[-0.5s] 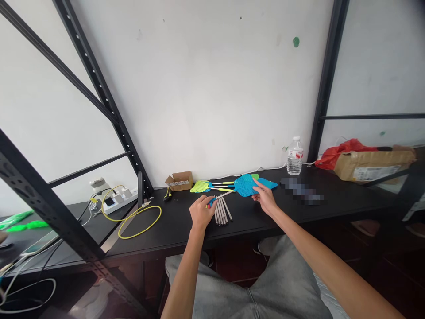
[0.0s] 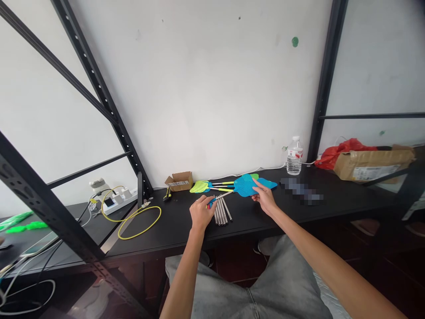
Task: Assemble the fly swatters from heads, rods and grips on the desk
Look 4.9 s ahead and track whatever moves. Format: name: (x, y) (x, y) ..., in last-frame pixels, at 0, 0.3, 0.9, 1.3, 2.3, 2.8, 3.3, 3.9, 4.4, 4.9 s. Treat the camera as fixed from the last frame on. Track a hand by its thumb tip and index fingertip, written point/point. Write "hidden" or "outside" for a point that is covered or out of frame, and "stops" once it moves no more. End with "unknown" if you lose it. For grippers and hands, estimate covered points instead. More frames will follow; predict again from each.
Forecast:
blue fly swatter: (234, 190) (234, 189) (233, 186) (231, 185) (211, 172) (214, 173) (211, 172) (196, 171) (180, 192) (212, 189)
left hand: (216, 201)/(214, 198) (216, 201)/(214, 198) (216, 199)/(214, 197) (215, 198)/(214, 196) (202, 196)/(208, 199) (209, 196)/(205, 196) (203, 195)/(207, 196) (199, 194)/(203, 194) stops
right hand: (252, 187)/(253, 179) (252, 188)/(252, 180) (250, 187)/(252, 183) (248, 188)/(248, 185) (248, 189)/(245, 187) (248, 189)/(245, 187) (248, 189)/(245, 188) (217, 198)/(213, 196) (213, 193)/(211, 192) (234, 189)/(234, 190)

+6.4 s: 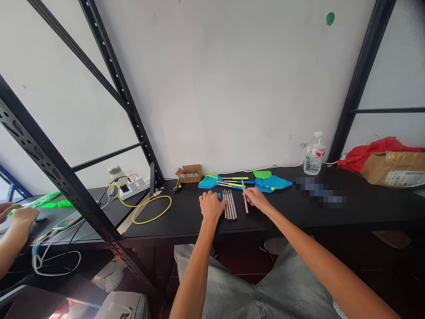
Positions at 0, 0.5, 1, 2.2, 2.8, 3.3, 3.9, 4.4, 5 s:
metal rod: (245, 197) (249, 189) (255, 185) (253, 186) (250, 186) (246, 189) (244, 189) stops
blue handle grip: (220, 196) (225, 195) (227, 190) (229, 193) (228, 194) stops
left hand: (222, 198)/(220, 201) (224, 198)/(221, 204) (226, 193)/(225, 190) (227, 195)/(228, 192) (228, 195)/(229, 192) stops
right hand: (244, 191)/(247, 198) (250, 186)/(251, 193) (254, 185)/(254, 186) (253, 185)/(253, 187) (249, 185)/(248, 189) (245, 189)/(242, 191) (246, 186)/(245, 192) (247, 186)/(246, 193) (246, 187)/(249, 199)

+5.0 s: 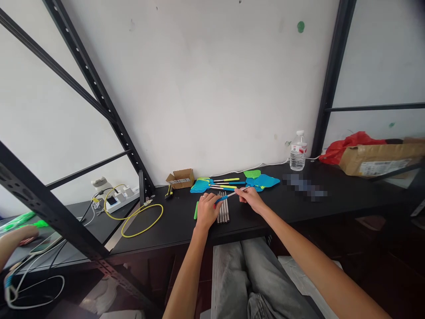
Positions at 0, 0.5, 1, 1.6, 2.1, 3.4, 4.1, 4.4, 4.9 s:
metal rod: (234, 193) (229, 190) (226, 190) (228, 191) (228, 191) (223, 191) stops
blue handle grip: (221, 199) (218, 201) hidden hidden hidden (193, 206) stops
blue swatter head: (268, 181) (268, 181) (264, 181) (262, 181) (255, 180) (245, 183) stops
left hand: (222, 200)/(223, 198) (223, 199)/(222, 197) (220, 198)/(219, 195) (222, 199)/(219, 198) (222, 199)/(220, 198) (212, 197)/(214, 195) stops
right hand: (236, 189)/(240, 200) (239, 194)/(238, 192) (260, 183)/(272, 173) (258, 185)/(273, 171) (250, 185)/(264, 171) (253, 178)/(252, 177) (251, 179)/(250, 178) stops

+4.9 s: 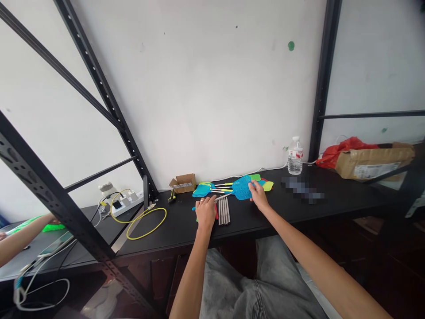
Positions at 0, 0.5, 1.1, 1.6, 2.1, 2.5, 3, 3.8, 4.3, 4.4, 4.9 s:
metal rod: (223, 196) (223, 196) (223, 196) (223, 196) (223, 197) (224, 197) (208, 188) (221, 180) (218, 189) (218, 189) (223, 188)
blue handle grip: (195, 208) (194, 208) (194, 209) (195, 210) (195, 212) (196, 212) (203, 202) (234, 186) (232, 190) (232, 189) (235, 188)
blue swatter head: (242, 188) (242, 188) (242, 188) (242, 188) (242, 188) (242, 187) (218, 163) (200, 169) (198, 188) (198, 188) (207, 186)
left hand: (214, 201)/(216, 195) (214, 200)/(215, 201) (215, 201)/(216, 202) (216, 201)/(216, 201) (217, 202)/(217, 202) (217, 201)/(218, 200) (206, 194)/(208, 190) (208, 198)/(208, 198) (214, 208)/(212, 208) (215, 209)/(212, 209) (214, 211)/(213, 211)
right hand: (249, 183)/(248, 182) (249, 183)/(247, 181) (249, 183)/(247, 181) (248, 183)/(247, 180) (248, 183)/(246, 180) (248, 182)/(246, 180) (247, 183)/(241, 184) (241, 189)/(240, 196) (235, 191)/(235, 189) (235, 191)/(236, 190) (239, 189)/(239, 188)

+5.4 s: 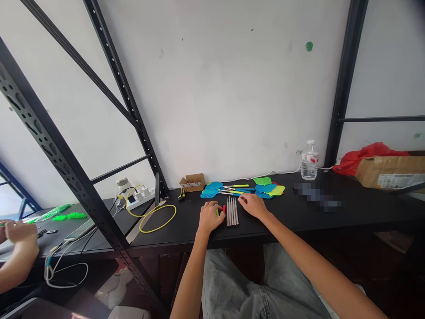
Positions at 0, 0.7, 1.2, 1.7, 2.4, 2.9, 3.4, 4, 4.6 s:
metal rod: (236, 211) (239, 212) (238, 211) (242, 209) (248, 194) (245, 194) stops
right hand: (239, 198)/(240, 201) (237, 209)/(242, 211) (237, 210)/(242, 210) (241, 204)/(246, 211) (248, 194)/(247, 195) (245, 193)/(245, 195) (245, 194)/(244, 196) stops

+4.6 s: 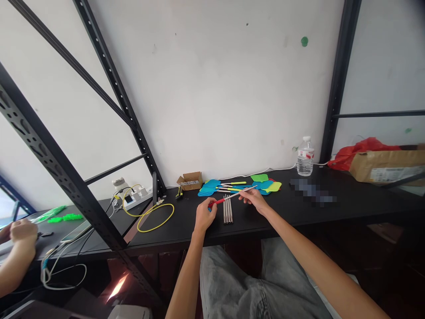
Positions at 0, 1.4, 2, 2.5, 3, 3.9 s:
metal rod: (239, 192) (232, 193) (232, 198) (232, 197) (228, 195) (228, 194)
right hand: (240, 192)/(239, 196) (246, 188)/(245, 189) (240, 194)/(240, 197) (239, 195)/(239, 199) (280, 188)/(278, 181) (289, 179)/(286, 178)

